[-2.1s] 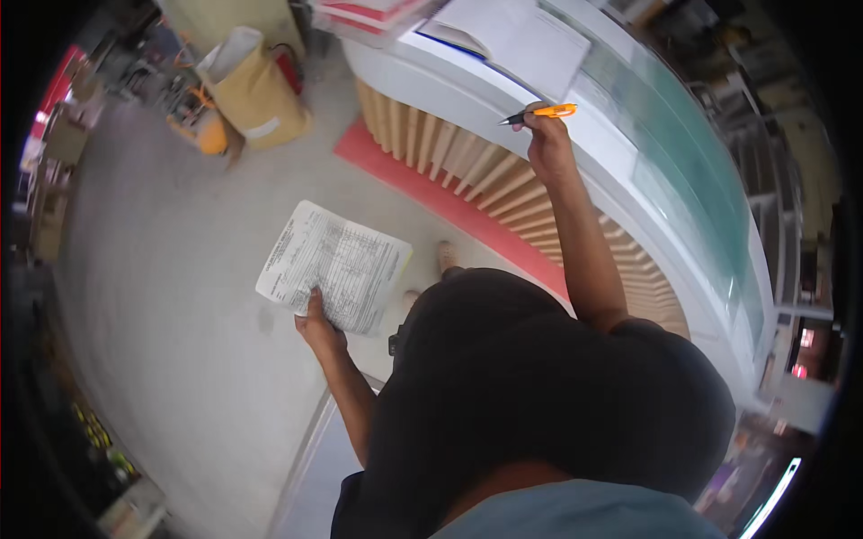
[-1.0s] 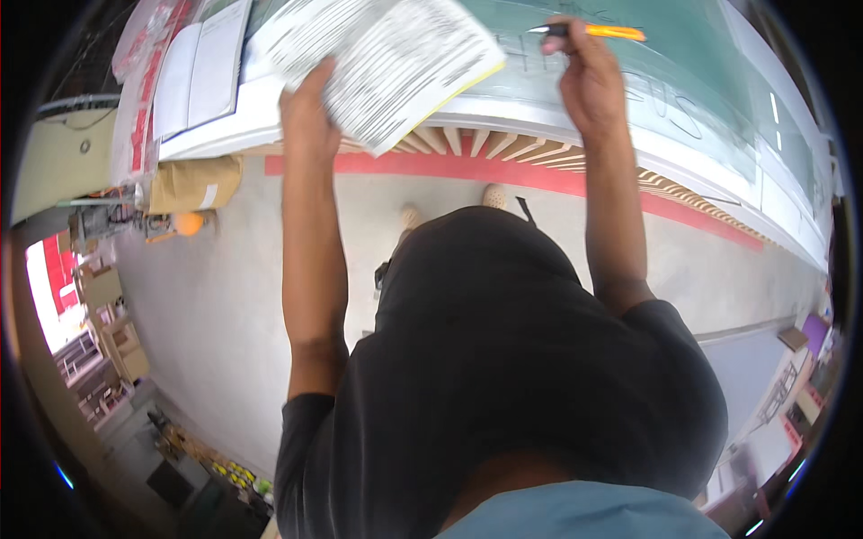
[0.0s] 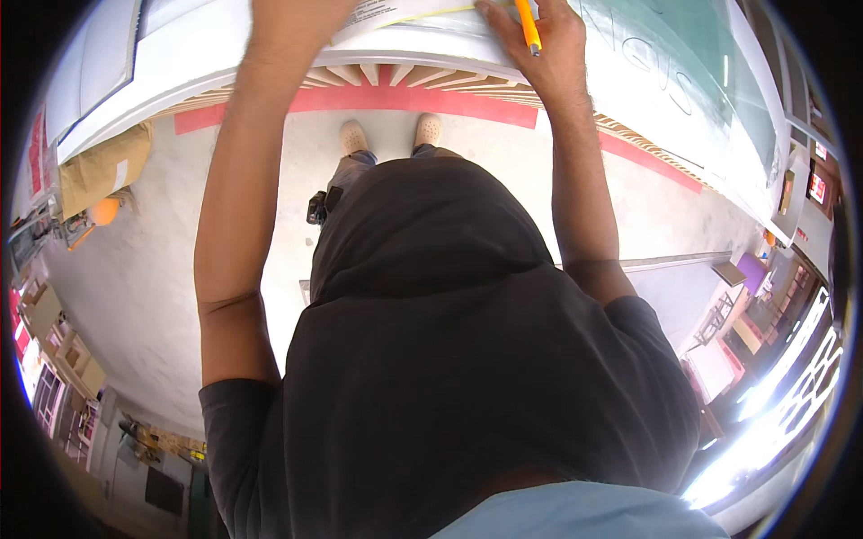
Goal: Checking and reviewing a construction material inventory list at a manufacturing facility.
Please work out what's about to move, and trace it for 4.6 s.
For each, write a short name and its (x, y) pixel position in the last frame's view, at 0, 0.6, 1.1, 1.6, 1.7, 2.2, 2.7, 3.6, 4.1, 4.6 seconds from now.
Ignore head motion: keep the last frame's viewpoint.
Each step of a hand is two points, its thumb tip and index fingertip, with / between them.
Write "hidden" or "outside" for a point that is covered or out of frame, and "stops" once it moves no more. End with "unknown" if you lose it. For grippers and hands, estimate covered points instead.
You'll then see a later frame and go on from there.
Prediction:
white printed inventory form with yellow copy sheets: (401, 9) (460, 13) stops
left hand: outside outside outside outside outside outside (445, 3)/outside outside stops
right hand: (490, 6)/outside outside outside outside outside outside outside unknown

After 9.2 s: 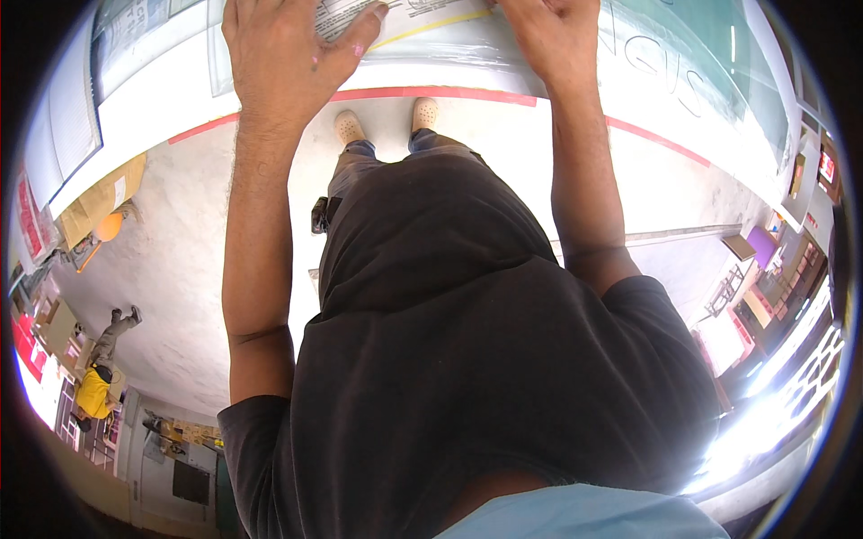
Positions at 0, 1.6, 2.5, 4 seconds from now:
white printed inventory form with yellow copy sheets: (409, 16) (409, 16) (409, 16) (391, 5)
left hand: (358, 14)/outside (334, 29)/outside (318, 36)/outside (338, 79)/outside

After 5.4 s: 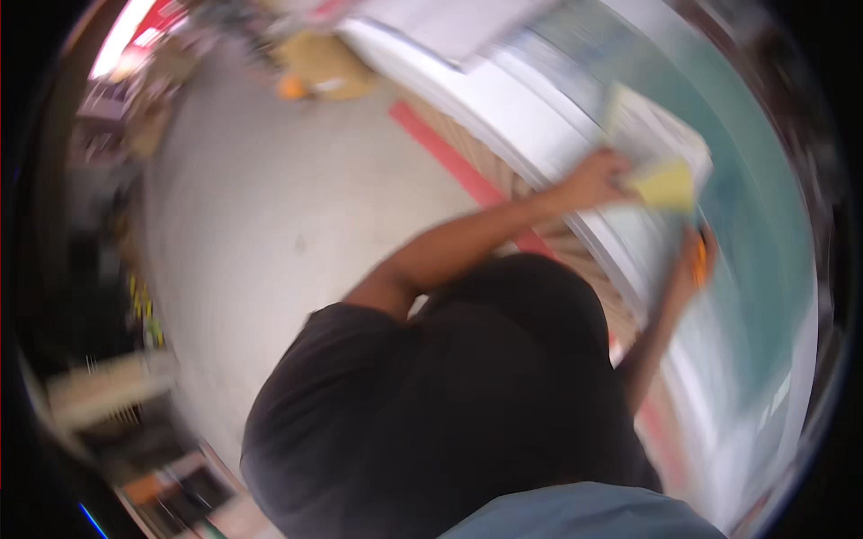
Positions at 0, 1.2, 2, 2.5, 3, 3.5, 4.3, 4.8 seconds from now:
white printed inventory form with yellow copy sheets: (657, 146) (441, 172) (640, 291) (570, 132) (583, 151) (590, 160) (599, 173) (601, 174)
orange pen with black grip: (700, 257) (594, 295) (676, 398) (664, 223) (650, 176) (645, 173) hidden hidden
left hand: (634, 200)/(626, 178) (375, 214)/(385, 194) (603, 359)/(627, 309) (562, 190)/(553, 144) (568, 147)/(567, 105) unknown
right hand: (690, 231)/(700, 226) (565, 265)/(589, 235) (669, 379)/(687, 365) (656, 209)/(649, 185) (637, 172)/(639, 160) (624, 166)/(622, 168) stops

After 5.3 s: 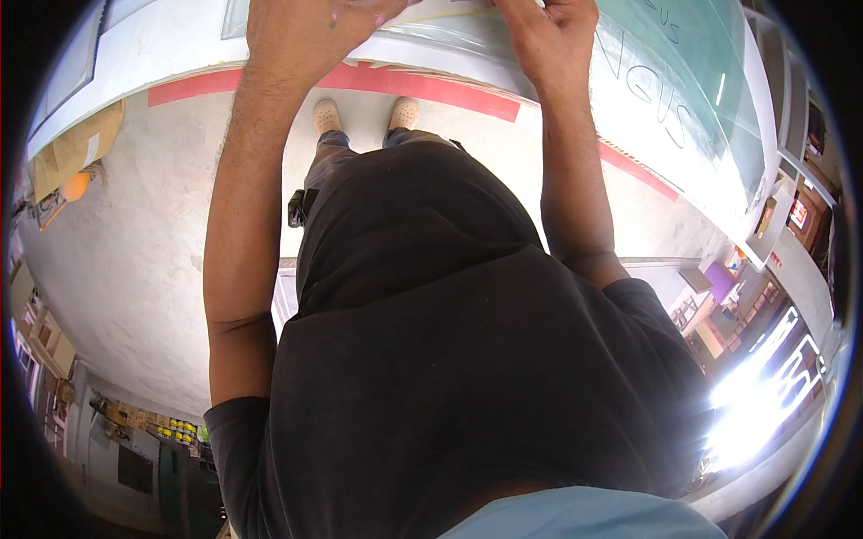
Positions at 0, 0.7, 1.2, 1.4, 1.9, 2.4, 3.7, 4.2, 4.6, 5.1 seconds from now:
white printed inventory form with yellow copy sheets: (441, 8) (453, 1) outside outside outside (475, 0) outside outside outside outside

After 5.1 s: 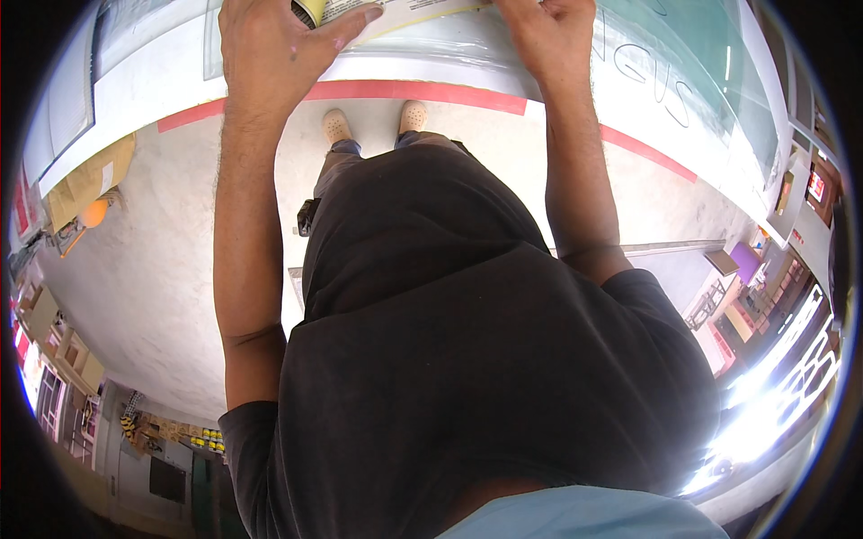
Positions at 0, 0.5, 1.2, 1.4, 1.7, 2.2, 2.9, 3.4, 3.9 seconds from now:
white printed inventory form with yellow copy sheets: (403, 12) (396, 9) (387, 6) (387, 12) (369, 23) (373, 20) (374, 19) (375, 19) (394, 12)

